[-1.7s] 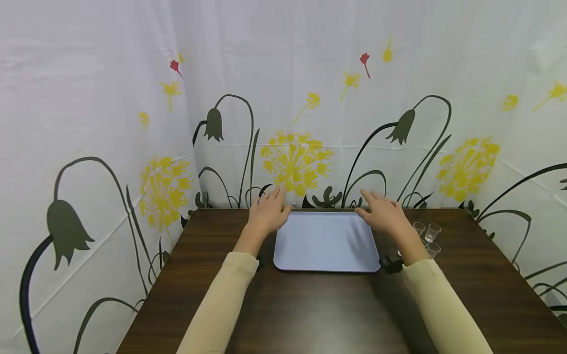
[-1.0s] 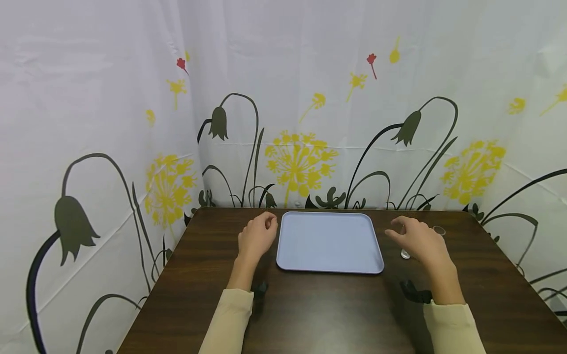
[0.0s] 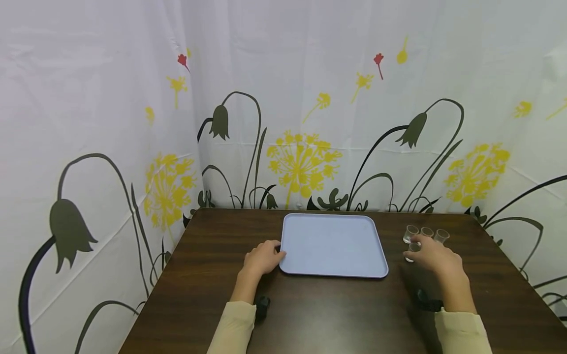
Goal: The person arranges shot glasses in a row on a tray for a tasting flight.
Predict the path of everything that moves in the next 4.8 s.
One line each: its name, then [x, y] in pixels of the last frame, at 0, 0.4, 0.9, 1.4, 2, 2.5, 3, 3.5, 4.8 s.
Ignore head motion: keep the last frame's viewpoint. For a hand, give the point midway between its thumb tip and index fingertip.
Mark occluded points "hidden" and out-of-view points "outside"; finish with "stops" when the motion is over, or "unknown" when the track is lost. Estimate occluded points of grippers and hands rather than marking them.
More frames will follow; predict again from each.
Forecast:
clear shot glass: [412, 252] [413, 251] [412, 250] [399, 242] [359, 229] [335, 232] [323, 236] [317, 237] [312, 240]
right hand: [394, 244] [397, 245] [396, 245] [384, 241] [345, 226] [322, 229] [309, 233] [305, 234] [325, 236]

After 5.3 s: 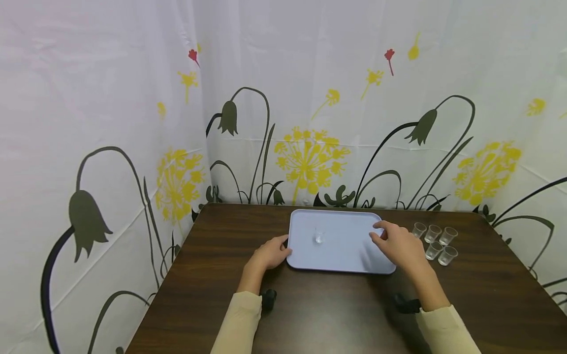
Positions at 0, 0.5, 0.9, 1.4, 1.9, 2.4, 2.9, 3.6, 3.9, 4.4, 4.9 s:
clear shot glass: [433, 251] [433, 251] [433, 251] [432, 251] [431, 249] [409, 241] [385, 231] [353, 233] [342, 234] [335, 234] [329, 234]
right hand: [360, 231] [395, 232] [416, 238] [418, 244] [419, 243] [398, 236] [368, 230] [338, 230] [328, 230] [322, 232] [316, 231]

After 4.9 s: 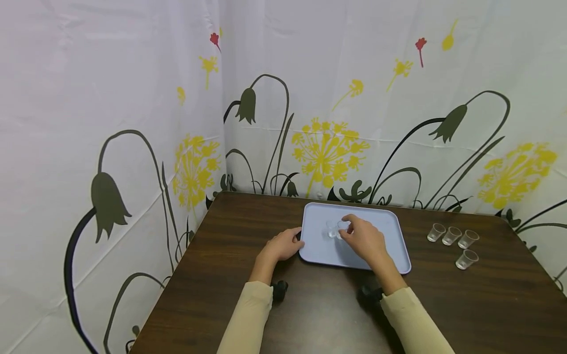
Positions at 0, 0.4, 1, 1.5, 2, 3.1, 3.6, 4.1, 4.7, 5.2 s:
clear shot glass: [467, 259] [467, 259] [467, 259] [467, 259] [467, 259] [467, 259] [470, 259] [471, 255] [445, 245] [425, 237]
right hand: [330, 226] [327, 225] [328, 225] [346, 227] [384, 233] [447, 239] [452, 249] [451, 249] [428, 239] [408, 233]

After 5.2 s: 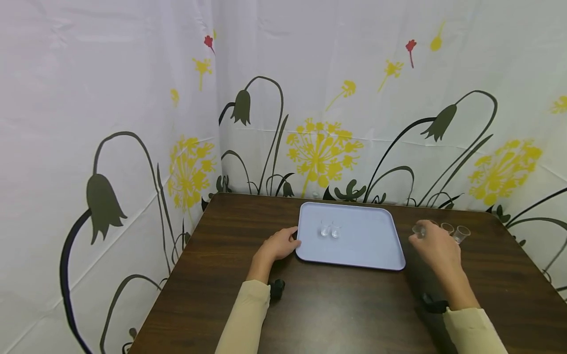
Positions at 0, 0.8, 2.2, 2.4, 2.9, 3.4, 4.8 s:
clear shot glass: [418, 233] [390, 227] [359, 229] [354, 229] [348, 229] stops
right hand: [402, 230] [374, 222] [344, 225] [339, 226] [335, 226] [337, 225] [355, 229]

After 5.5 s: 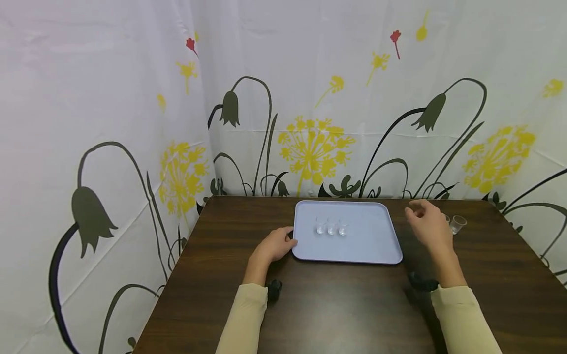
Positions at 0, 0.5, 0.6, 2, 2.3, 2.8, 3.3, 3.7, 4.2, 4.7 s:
clear shot glass: [423, 221] [423, 221] [423, 221] [425, 220] [423, 221] [419, 221] [417, 218] [413, 216] [397, 216] [381, 213]
right hand: [395, 206] [413, 205] [415, 206] [413, 216] [411, 216] [406, 217] [403, 215] [398, 215] [382, 215] [366, 213]

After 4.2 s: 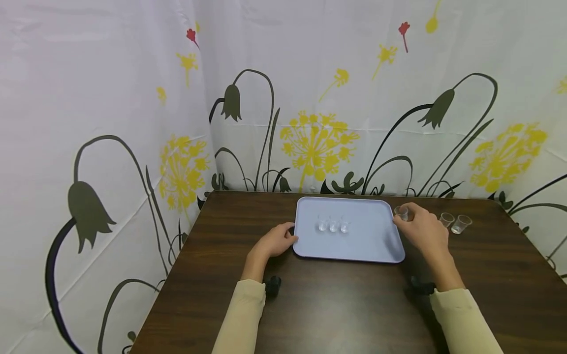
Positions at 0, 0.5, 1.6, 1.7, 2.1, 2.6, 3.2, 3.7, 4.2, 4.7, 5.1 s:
clear shot glass: [400, 214] [384, 211] [362, 223] [361, 223] [360, 223] [359, 224] stops
right hand: [385, 213] [369, 210] [346, 221] [346, 221] [345, 222] [345, 223] [345, 223] [351, 222] [366, 219] [385, 209] [407, 206]

